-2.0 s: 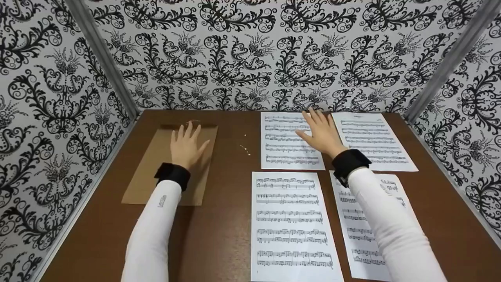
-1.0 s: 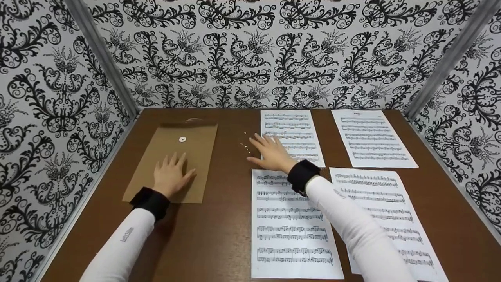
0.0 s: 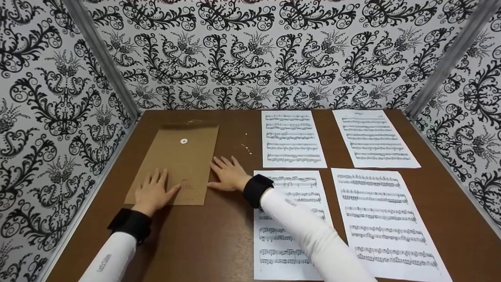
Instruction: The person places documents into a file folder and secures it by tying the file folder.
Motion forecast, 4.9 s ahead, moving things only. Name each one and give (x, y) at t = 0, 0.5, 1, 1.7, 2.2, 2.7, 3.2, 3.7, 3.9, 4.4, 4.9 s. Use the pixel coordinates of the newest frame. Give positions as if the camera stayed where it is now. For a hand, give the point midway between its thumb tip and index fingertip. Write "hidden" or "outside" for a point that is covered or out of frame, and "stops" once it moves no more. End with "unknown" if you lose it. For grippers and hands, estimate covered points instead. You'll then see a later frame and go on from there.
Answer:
brown string-tie file folder: (175, 163) (175, 163) (174, 163) (178, 163) (181, 165) (184, 167) (189, 169) stops

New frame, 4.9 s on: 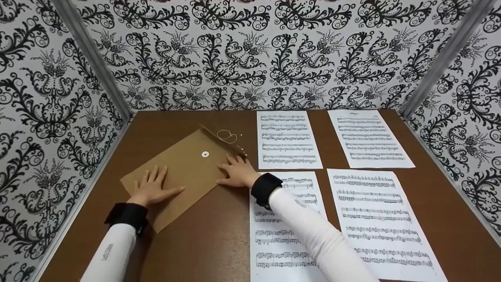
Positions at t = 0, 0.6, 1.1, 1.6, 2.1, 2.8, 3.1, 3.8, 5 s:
left hand: (175, 179) (175, 173) (177, 169) (183, 167) (186, 167) stops
right hand: (218, 175) (214, 185) (210, 196) (208, 206) (205, 213) (202, 221) (202, 221) (223, 186) (235, 185)

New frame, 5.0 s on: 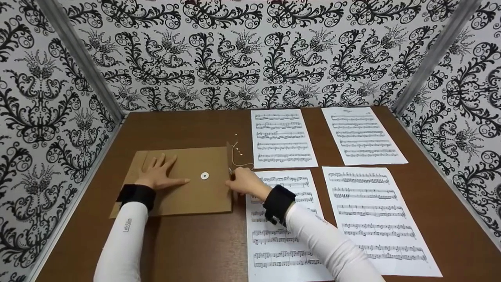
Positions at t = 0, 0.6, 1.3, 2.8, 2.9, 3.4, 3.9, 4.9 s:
right hand: (230, 185) (236, 184) (237, 185) (235, 174) stops

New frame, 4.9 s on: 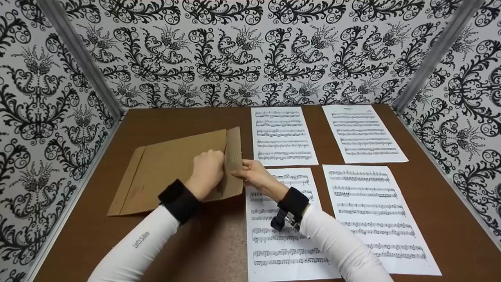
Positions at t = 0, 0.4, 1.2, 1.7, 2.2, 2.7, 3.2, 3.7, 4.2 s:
left hand: (219, 169) (215, 163) (213, 160) (209, 157) (211, 160) (216, 166) (217, 170) (220, 176) (223, 177)

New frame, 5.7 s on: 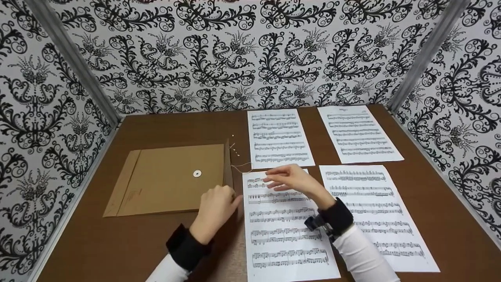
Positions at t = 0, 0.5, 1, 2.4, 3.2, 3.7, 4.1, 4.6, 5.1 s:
white page of sheet music: (285, 221) (285, 221) (285, 221) (285, 221) (285, 219) (286, 216) (287, 214) (291, 208) (296, 200)
left hand: (238, 203) (256, 224) (258, 226) (255, 225) (255, 226) (255, 226) (256, 226) (259, 225) (267, 229)
right hand: (269, 178) (288, 182) (307, 183) (316, 180) (307, 193) (307, 195) (308, 194) (315, 187) (319, 182)

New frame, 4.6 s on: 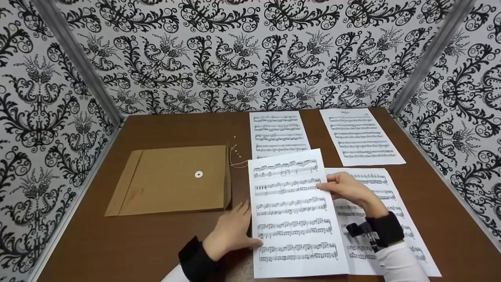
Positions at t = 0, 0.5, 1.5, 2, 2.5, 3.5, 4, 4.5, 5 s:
white page of sheet music: (293, 210) (297, 202) (294, 188) (290, 184) (284, 182) (273, 193) (276, 198) (277, 196) (276, 182)
left hand: (260, 227) (269, 231) (265, 216) (255, 197) (248, 193) (234, 198) (235, 202) (236, 195) (237, 185)
right hand: (317, 189) (321, 184) (323, 175) (322, 175) (321, 176) (320, 178) (314, 181) (317, 179) (323, 174)

